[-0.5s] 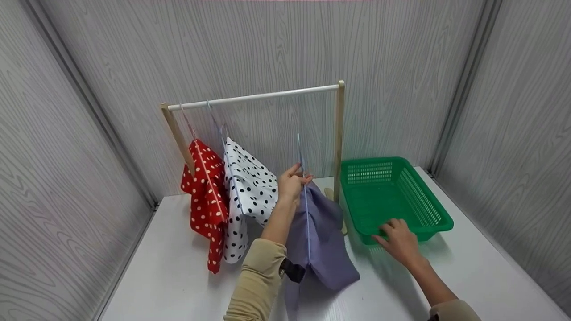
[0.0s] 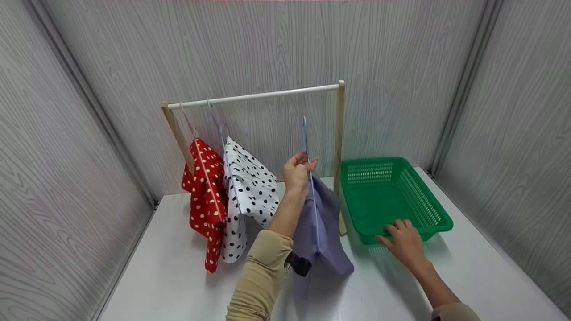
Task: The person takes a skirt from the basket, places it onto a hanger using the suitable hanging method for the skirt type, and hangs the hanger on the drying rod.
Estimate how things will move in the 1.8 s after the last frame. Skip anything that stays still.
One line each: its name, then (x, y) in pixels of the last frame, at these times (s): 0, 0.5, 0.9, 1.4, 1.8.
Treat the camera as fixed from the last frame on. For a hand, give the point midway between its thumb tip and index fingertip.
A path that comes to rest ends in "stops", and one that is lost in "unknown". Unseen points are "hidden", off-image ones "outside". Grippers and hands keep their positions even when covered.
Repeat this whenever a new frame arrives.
purple skirt on blue hanger: (319, 221) (312, 196) (305, 186) (299, 189) (301, 192)
left hand: (307, 153) (299, 125) (289, 116) (285, 121) (287, 125)

